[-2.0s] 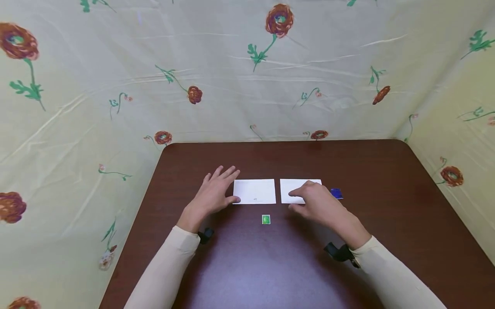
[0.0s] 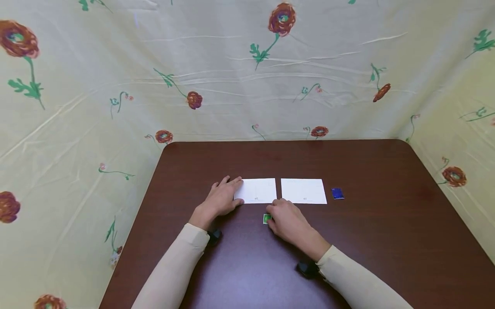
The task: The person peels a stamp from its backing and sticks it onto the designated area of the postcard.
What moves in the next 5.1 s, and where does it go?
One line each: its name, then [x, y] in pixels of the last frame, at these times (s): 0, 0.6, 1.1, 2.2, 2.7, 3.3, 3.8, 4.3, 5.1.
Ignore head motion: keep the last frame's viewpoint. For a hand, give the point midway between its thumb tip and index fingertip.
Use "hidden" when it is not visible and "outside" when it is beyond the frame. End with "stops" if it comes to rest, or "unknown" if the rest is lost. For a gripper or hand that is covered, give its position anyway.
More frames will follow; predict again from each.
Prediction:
green stamp: [267, 219] [267, 212] [266, 206] [263, 201] [263, 202] [262, 203] stops
right hand: [263, 219] [264, 210] [262, 204] [259, 199] stops

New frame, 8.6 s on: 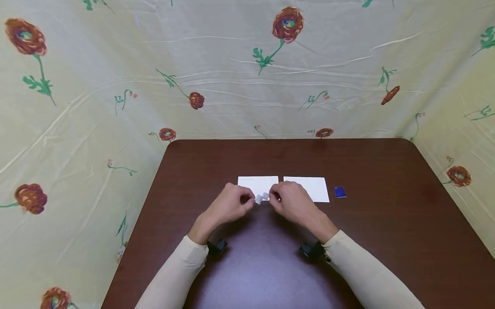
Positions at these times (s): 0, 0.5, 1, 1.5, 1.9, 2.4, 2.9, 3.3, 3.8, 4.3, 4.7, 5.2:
green stamp: [258, 199] [257, 196] [256, 196] [257, 198] [257, 198] [258, 199] [259, 200] [259, 202] [259, 204] [260, 203] [260, 202] [264, 189]
white stamp backing paper: [265, 197] [268, 200] [261, 214] [263, 216] [259, 220] stops
left hand: [246, 202] [245, 200] [244, 201] [246, 202] [246, 202] [246, 203] [248, 203] [249, 204] [249, 203] [248, 201] [248, 199] [251, 188]
right hand: [264, 196] [266, 201] [259, 215] [263, 216] [262, 216] [263, 210] [254, 204] [254, 204] [255, 203] [257, 201] [258, 199] [262, 187]

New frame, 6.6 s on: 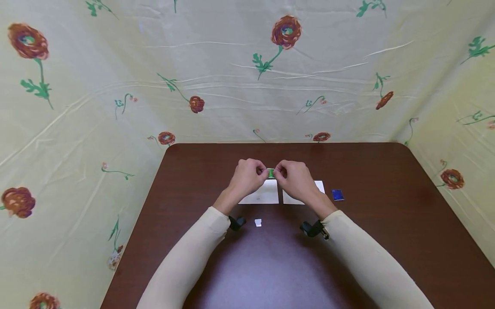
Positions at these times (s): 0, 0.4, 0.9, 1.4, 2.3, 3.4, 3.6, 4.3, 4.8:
green stamp: [271, 173] [273, 177] [272, 181] [273, 183] stops
left hand: [259, 173] [260, 177] [261, 181] [261, 182] stops
right hand: [268, 173] [270, 176] [270, 180] [270, 182] stops

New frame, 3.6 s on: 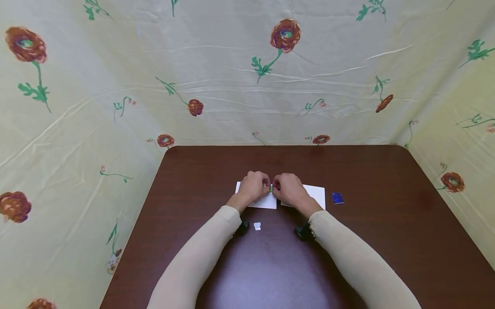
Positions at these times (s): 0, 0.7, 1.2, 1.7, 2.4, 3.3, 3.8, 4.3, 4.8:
left hand: [261, 187] [262, 188] [261, 188] [261, 188] [262, 178] [274, 179] [281, 188] [281, 192] [281, 193]
right hand: [267, 188] [267, 188] [267, 188] [266, 189] [276, 179] [303, 172] [315, 180] [324, 183] [328, 194]

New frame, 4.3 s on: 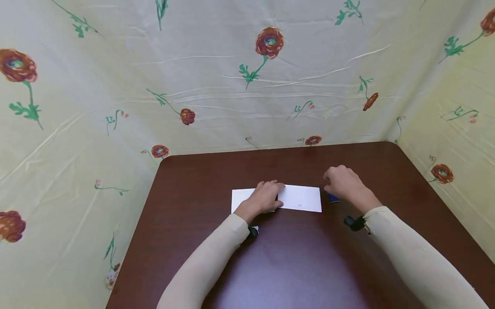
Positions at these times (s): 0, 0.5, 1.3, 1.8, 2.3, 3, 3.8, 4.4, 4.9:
blue stamp: [333, 198] [333, 198] [332, 196] [329, 194] [316, 198] [302, 211] [300, 208] [297, 208] [295, 206]
left hand: [276, 194] [276, 196] [276, 196] [276, 196] [276, 197] [277, 198] [288, 204] [286, 205] [283, 204]
right hand: [317, 183] [322, 193] [323, 196] [321, 191] [309, 196] [295, 209] [294, 205] [294, 207] [290, 208]

